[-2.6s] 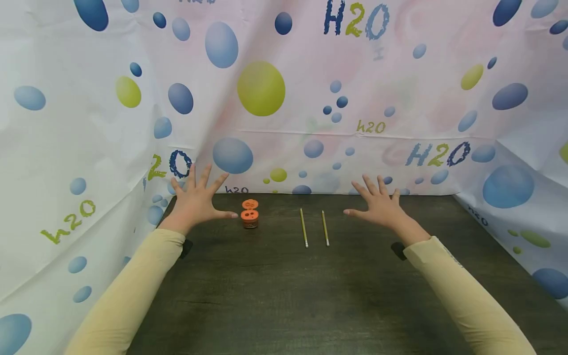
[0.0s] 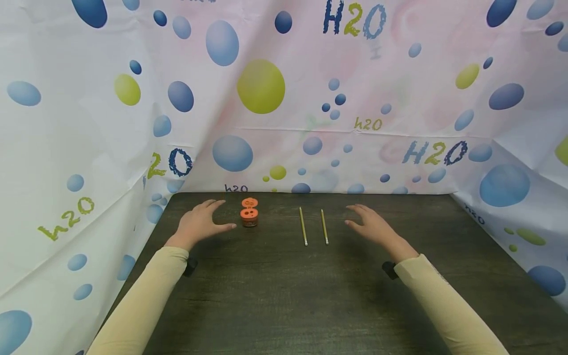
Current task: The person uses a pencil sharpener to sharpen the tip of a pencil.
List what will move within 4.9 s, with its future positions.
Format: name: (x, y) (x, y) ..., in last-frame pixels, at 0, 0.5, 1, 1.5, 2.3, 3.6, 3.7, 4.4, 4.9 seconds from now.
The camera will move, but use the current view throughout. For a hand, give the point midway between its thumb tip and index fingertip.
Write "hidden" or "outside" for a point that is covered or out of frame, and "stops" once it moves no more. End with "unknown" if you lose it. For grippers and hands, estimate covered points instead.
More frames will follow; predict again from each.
left hand: (227, 213) (231, 217) (232, 219) (235, 220) (240, 214) (243, 214) stops
right hand: (346, 215) (344, 218) (341, 220) (341, 220) (333, 217) (326, 220) stops

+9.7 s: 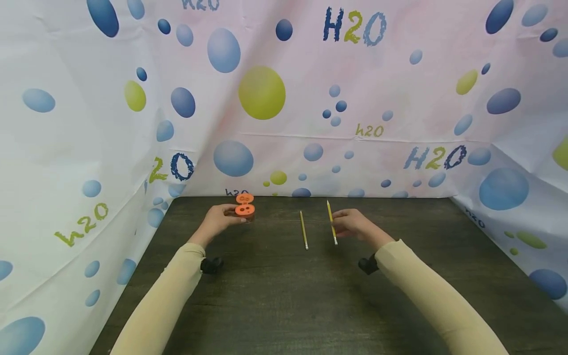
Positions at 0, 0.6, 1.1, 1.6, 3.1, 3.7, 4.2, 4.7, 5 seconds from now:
orange pencil sharpener: (245, 211) (245, 210) (246, 210) (248, 210) (251, 208) (254, 211) (259, 217) (261, 219) (263, 221)
yellow pencil: (332, 222) (336, 214) (341, 211) (347, 211) (343, 216) (341, 218) (337, 222) (332, 223) (332, 224)
left hand: (241, 214) (241, 213) (242, 213) (244, 214) (248, 211) (251, 213) (254, 218) stops
right hand: (332, 220) (334, 210) (341, 207) (347, 207) (341, 213) (339, 214) (334, 220) (331, 223) (330, 224)

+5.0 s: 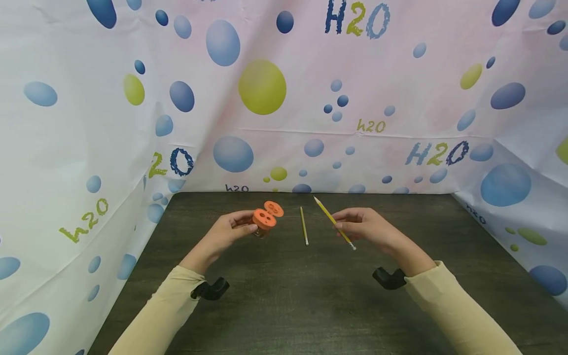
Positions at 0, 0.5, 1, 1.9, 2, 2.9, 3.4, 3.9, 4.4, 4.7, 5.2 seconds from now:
orange pencil sharpener: (264, 221) (266, 224) (267, 226) (272, 229) (273, 229) (276, 236) (277, 238) (275, 235) (276, 236) (276, 241) (279, 240)
yellow pencil: (335, 223) (330, 223) (323, 228) (311, 234) (312, 234) (309, 234) (304, 234) (302, 233) (300, 232) (301, 237) (301, 238)
left hand: (258, 220) (261, 223) (261, 224) (268, 225) (268, 225) (273, 230) (272, 231) (270, 228) (271, 232) stops
right hand: (333, 223) (329, 223) (322, 229) (311, 235) (310, 235) (308, 235) (302, 235) (300, 235) (298, 233) (299, 240) (298, 239)

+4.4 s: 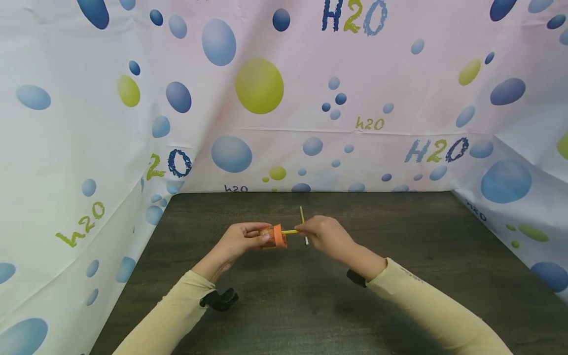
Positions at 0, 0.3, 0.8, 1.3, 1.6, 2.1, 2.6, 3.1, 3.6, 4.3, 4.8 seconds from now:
yellow pencil: (299, 232) (300, 237) (300, 237) (299, 231) (299, 234) (301, 243) (297, 233) (298, 239) (298, 233) (299, 241) (295, 230)
right hand: (297, 233) (298, 240) (297, 238) (300, 233) (298, 236) (299, 246) (294, 237) (294, 243) (292, 239) (296, 245) (297, 231)

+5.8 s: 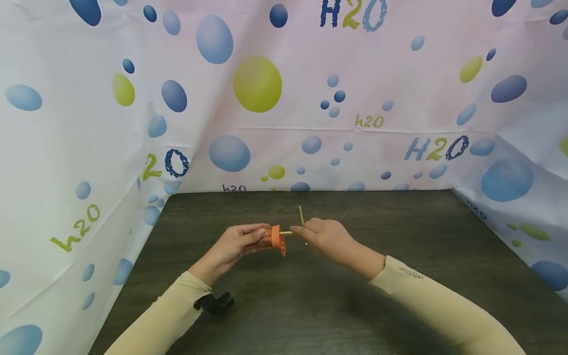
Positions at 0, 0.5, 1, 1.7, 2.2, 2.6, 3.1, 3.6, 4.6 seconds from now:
yellow pencil: (295, 233) (299, 239) (298, 246) (299, 239) (298, 239) (298, 235) (303, 244) (296, 230) (301, 233)
right hand: (296, 235) (296, 242) (294, 247) (295, 243) (294, 240) (298, 237) (299, 246) (297, 235) (294, 237)

